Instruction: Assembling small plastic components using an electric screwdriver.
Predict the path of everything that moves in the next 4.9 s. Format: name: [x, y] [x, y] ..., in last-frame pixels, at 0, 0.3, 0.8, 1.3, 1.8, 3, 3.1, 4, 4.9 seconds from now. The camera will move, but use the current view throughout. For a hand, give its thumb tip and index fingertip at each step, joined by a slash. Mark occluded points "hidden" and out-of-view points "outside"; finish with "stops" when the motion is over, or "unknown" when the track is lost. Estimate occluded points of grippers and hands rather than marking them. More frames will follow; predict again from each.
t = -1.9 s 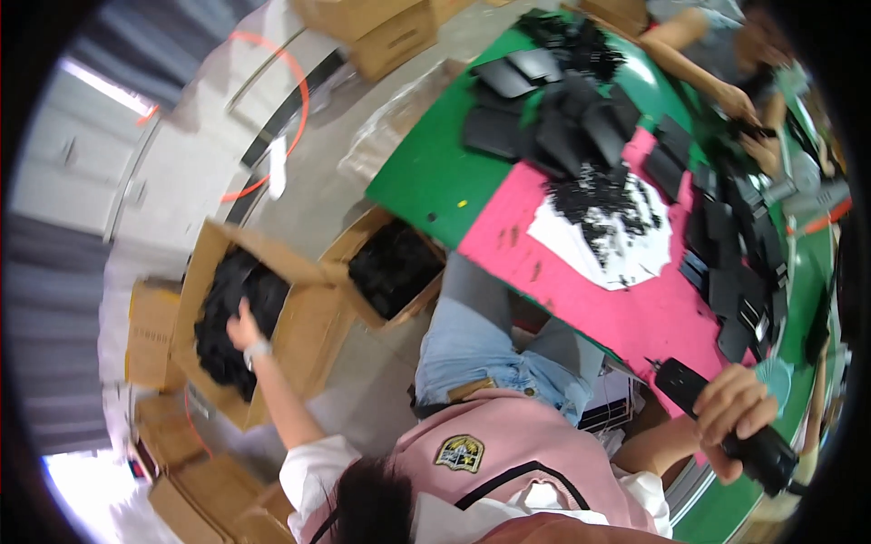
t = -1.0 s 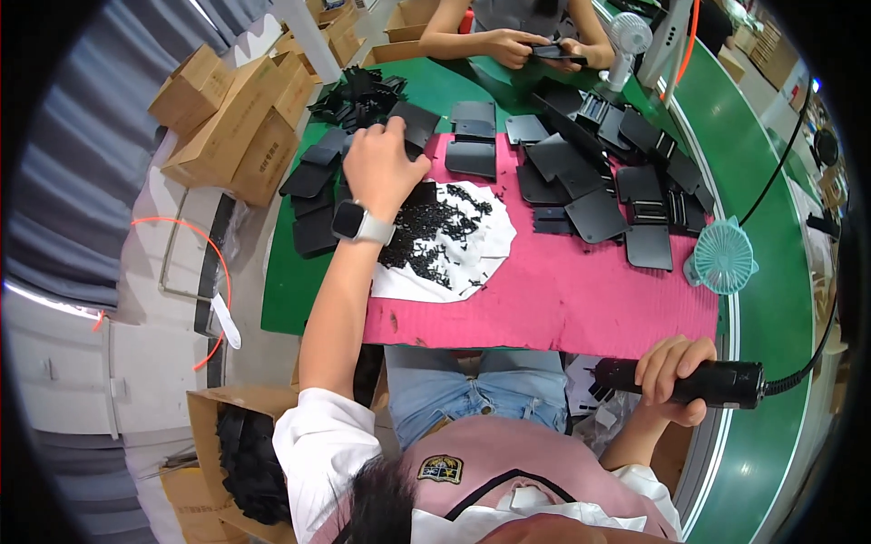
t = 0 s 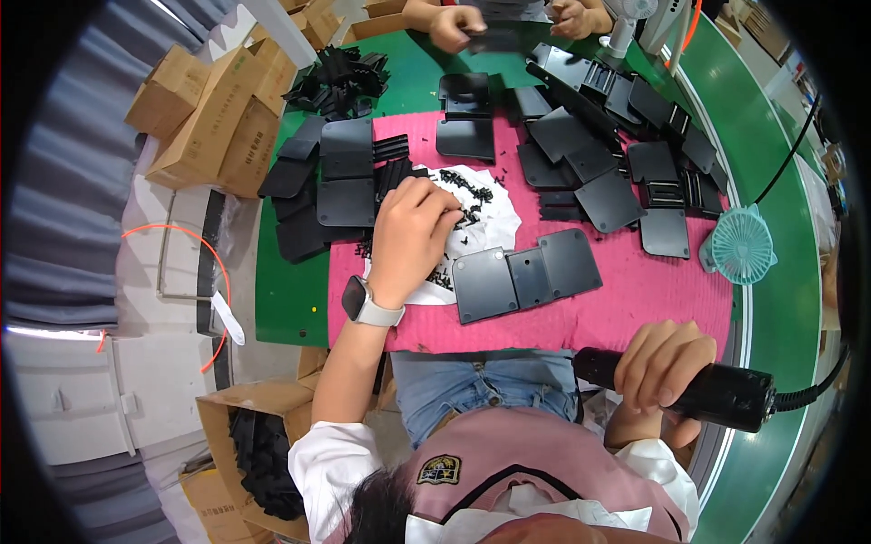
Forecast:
black electric screwdriver: [675, 386] [678, 370] [684, 278] [666, 273] [658, 296] [619, 218] [614, 216] [656, 249] [654, 264]
left hand: [457, 216]/[451, 211] [452, 209]/[444, 210] [463, 211]/[468, 232] [486, 240]/[493, 251] [490, 248]/[493, 266] [514, 256]/[510, 249] [513, 257]/[509, 249] [501, 238]/[503, 229] [538, 303]/[524, 244]
right hand: [673, 447]/[666, 398] [678, 447]/[667, 390] [748, 364]/[725, 241] [744, 373]/[729, 253] [710, 411]/[706, 299] [552, 258]/[563, 209] [552, 254]/[558, 204] [717, 311]/[675, 210] [732, 293]/[677, 223]

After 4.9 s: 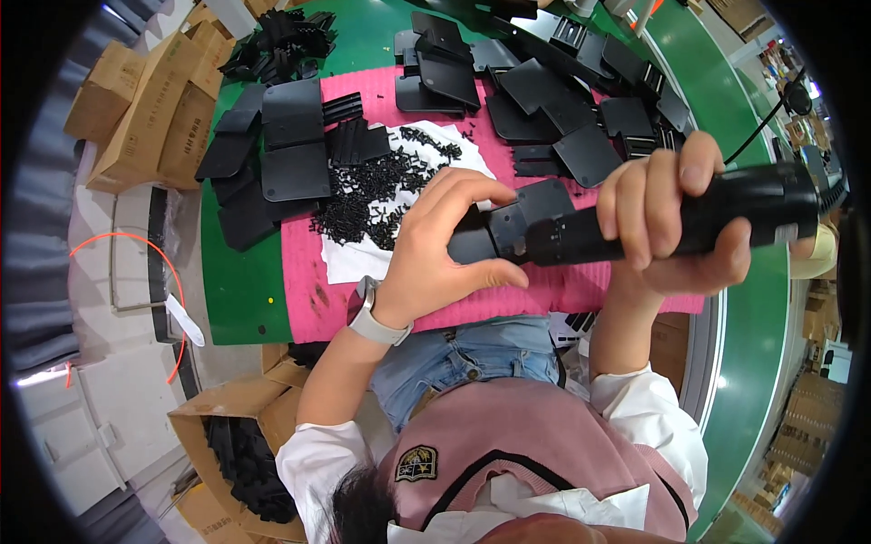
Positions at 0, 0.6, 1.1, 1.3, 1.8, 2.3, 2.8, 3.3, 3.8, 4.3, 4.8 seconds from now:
black electric screwdriver: [670, 220] [663, 282] [651, 276] [663, 271] [613, 162] [666, 179] [666, 179] [666, 179] [666, 179] [666, 179] [644, 181]
black plastic plate assembly: [506, 228] [513, 232] [518, 230] [522, 219] [524, 222] [457, 177] [186, 347] [232, 436] hidden hidden hidden
black plastic plate assembly: hidden hidden hidden hidden [393, 66] [393, 66] [393, 66] [393, 66] [379, 62] [502, 240] [494, 231]
left hand: [528, 266]/[507, 201] [509, 236]/[501, 218] [510, 232]/[504, 224] [506, 236]/[498, 220] [517, 252]/[505, 209] [445, 170]/[434, 169] [164, 348]/[173, 334] [209, 445]/[211, 440] [188, 307]/[184, 299] [384, 188]/[374, 187] [374, 175]/[373, 171]
right hand: [755, 252]/[702, 178] [644, 346]/[633, 253] [600, 354]/[600, 268] [557, 320]/[569, 242] [600, 171]/[634, 127] [509, 229]/[477, 198] [529, 268]/[520, 239] [455, 122]/[429, 66] [411, 74]/[390, 43] [540, 285]/[523, 246] [642, 172]/[681, 162]

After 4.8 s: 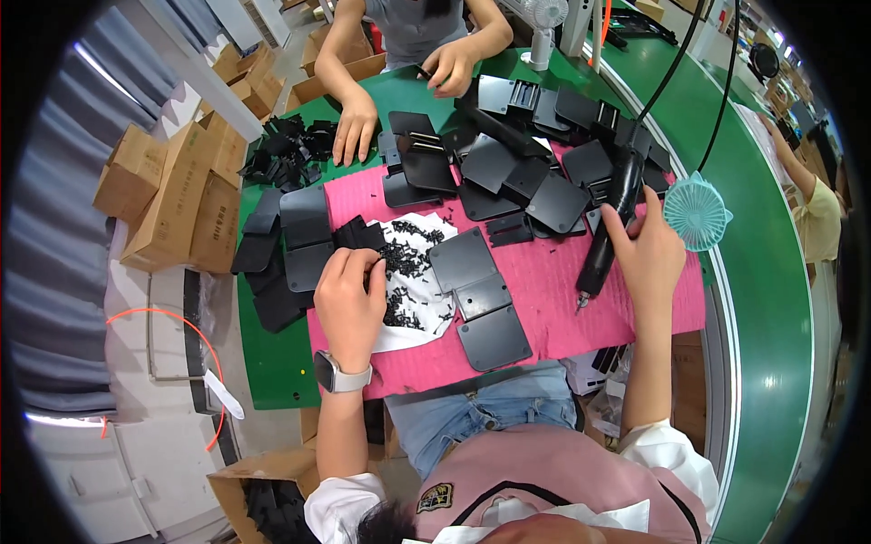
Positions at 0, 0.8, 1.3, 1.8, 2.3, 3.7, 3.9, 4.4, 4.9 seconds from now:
black electric screwdriver: [611, 222] [599, 245] [584, 263] [552, 250] [497, 260] [568, 246] [563, 251] [578, 255] [583, 223]
left hand: [377, 264]/[375, 261] [465, 317]/[465, 302] [472, 321]/[470, 308] [443, 307]/[432, 278] [463, 302]/[448, 272] [441, 303]/[447, 295] [436, 304]/[444, 299] [454, 320]/[453, 300] [490, 315]/[463, 281]
right hand: [609, 212]/[647, 190] [706, 261]/[589, 101] [685, 285]/[615, 215] [587, 271]/[535, 210] [447, 311]/[458, 258] [677, 228]/[593, 188] [674, 236]/[593, 196] [683, 229]/[606, 196] [583, 237]/[554, 200]

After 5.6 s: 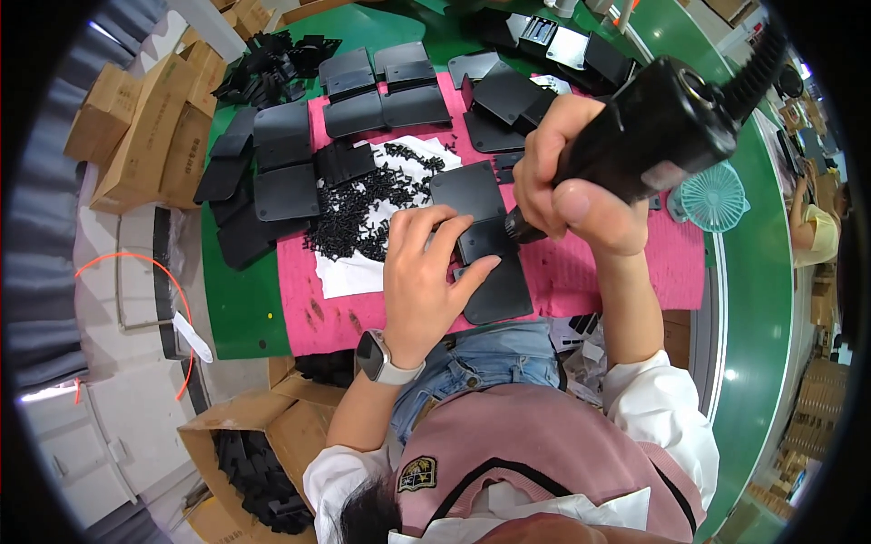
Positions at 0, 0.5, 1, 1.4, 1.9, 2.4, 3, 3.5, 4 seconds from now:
black electric screwdriver: [619, 152] [707, 245] [633, 231] [627, 198] [693, 277] [704, 305] [695, 299] [702, 213] [677, 196]
black plastic plate assembly: [483, 242] [263, 328] hidden hidden hidden hidden hidden hidden hidden
black plastic plate assembly: [283, 159] [283, 159] [283, 159] [288, 163] [443, 240] [486, 246] stops
left hand: [488, 260]/[467, 223] [261, 328]/[230, 333] [186, 416]/[178, 415] [292, 172]/[292, 135] [443, 260]/[437, 235] [431, 183]/[434, 163] [412, 165]/[412, 158] [440, 183]/[457, 189] [469, 222]/[481, 218]
right hand: [552, 194]/[549, 160] [784, 295]/[766, 220] [656, 276]/[623, 192] [639, 224]/[604, 171] [738, 343]/[725, 312] [738, 373]/[721, 351] [715, 383]/[702, 340] [776, 302]/[740, 176] [763, 257]/[710, 141]

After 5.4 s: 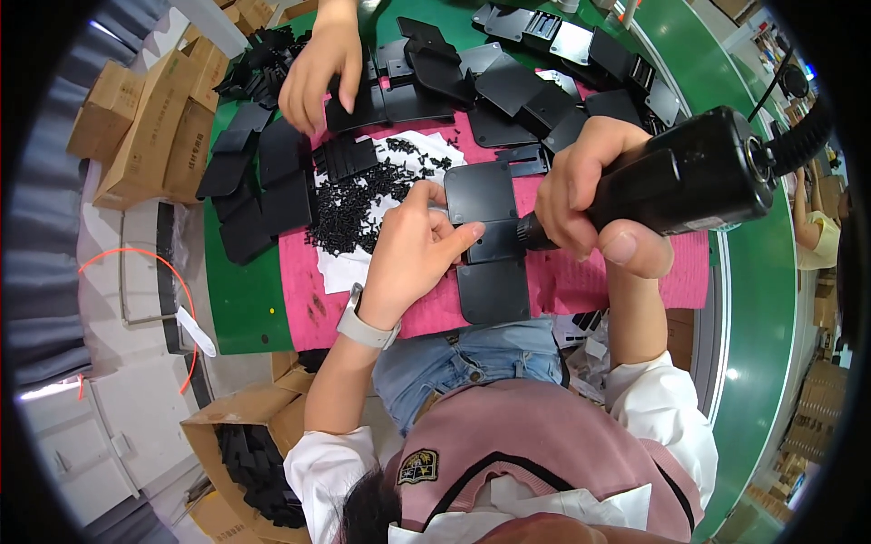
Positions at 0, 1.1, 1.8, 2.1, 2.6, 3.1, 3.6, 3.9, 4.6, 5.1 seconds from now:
black electric screwdriver: [653, 184] [649, 214] [648, 220] [625, 206] [618, 189] [575, 203] [563, 207] [648, 204] [606, 176] [657, 176]
black plastic plate assembly: [490, 242] [484, 242] [484, 242] [484, 242] [484, 242] [473, 249] [457, 253] [457, 264] [467, 234] [427, 287]
left hand: [476, 228]/[449, 211] [463, 231]/[480, 224] [473, 267]/[475, 256] [471, 274]/[472, 264] [448, 239]/[439, 211] [465, 236]/[458, 215] [464, 236]/[456, 220] [404, 212]/[393, 196] [464, 231]/[443, 188] [447, 256]/[426, 192]
right hand: [605, 240]/[573, 193] [755, 266]/[706, 167] [749, 273]/[692, 183] [715, 200]/[637, 141] [648, 193]/[580, 137] [474, 276]/[492, 191] [461, 276]/[483, 201] [701, 254]/[635, 163] [580, 179]/[591, 116] [474, 284]/[471, 265]

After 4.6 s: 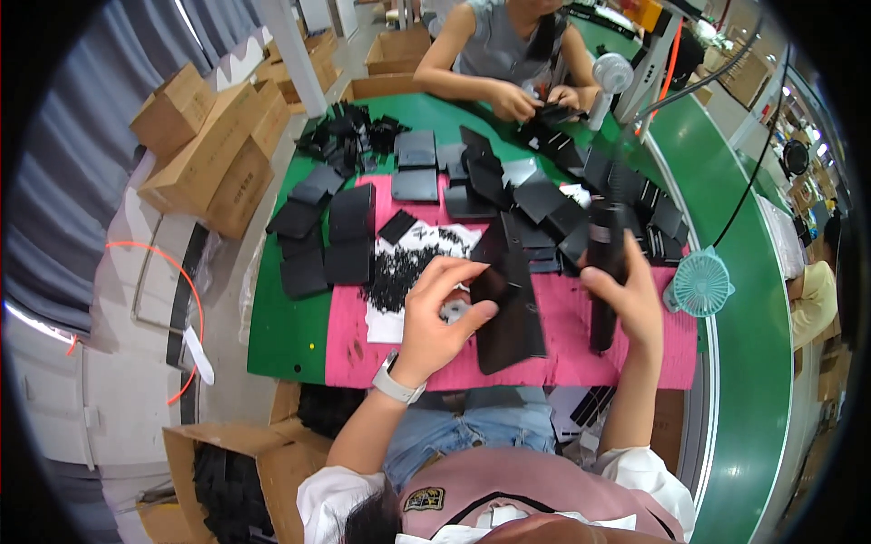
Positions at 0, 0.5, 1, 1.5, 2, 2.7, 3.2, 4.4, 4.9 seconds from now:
black electric screwdriver: [604, 272] [643, 270] [643, 270] [643, 270] [643, 270] [639, 272] [633, 273] [643, 271] [634, 275]
black plastic plate assembly: [506, 294] [481, 319] [361, 381] [229, 493] hidden hidden hidden hidden hidden
black plastic plate assembly: [563, 218] [563, 218] [563, 218] [563, 218] [560, 214] [529, 324] stops
left hand: [495, 305]/[484, 271] [480, 320]/[470, 273] [321, 369]/[313, 353] [196, 497]/[204, 502] [245, 336]/[241, 329] [422, 251]/[417, 251] [418, 246]/[414, 244] [491, 312]/[495, 307] [495, 319]/[497, 313]
right hand: [585, 274]/[599, 225] [498, 344]/[500, 325] [497, 388]/[462, 349] [543, 269]/[549, 236] [565, 238]/[578, 206] [646, 266]/[670, 258] [639, 245]/[641, 238] [713, 295]/[681, 239] [686, 303]/[653, 250]

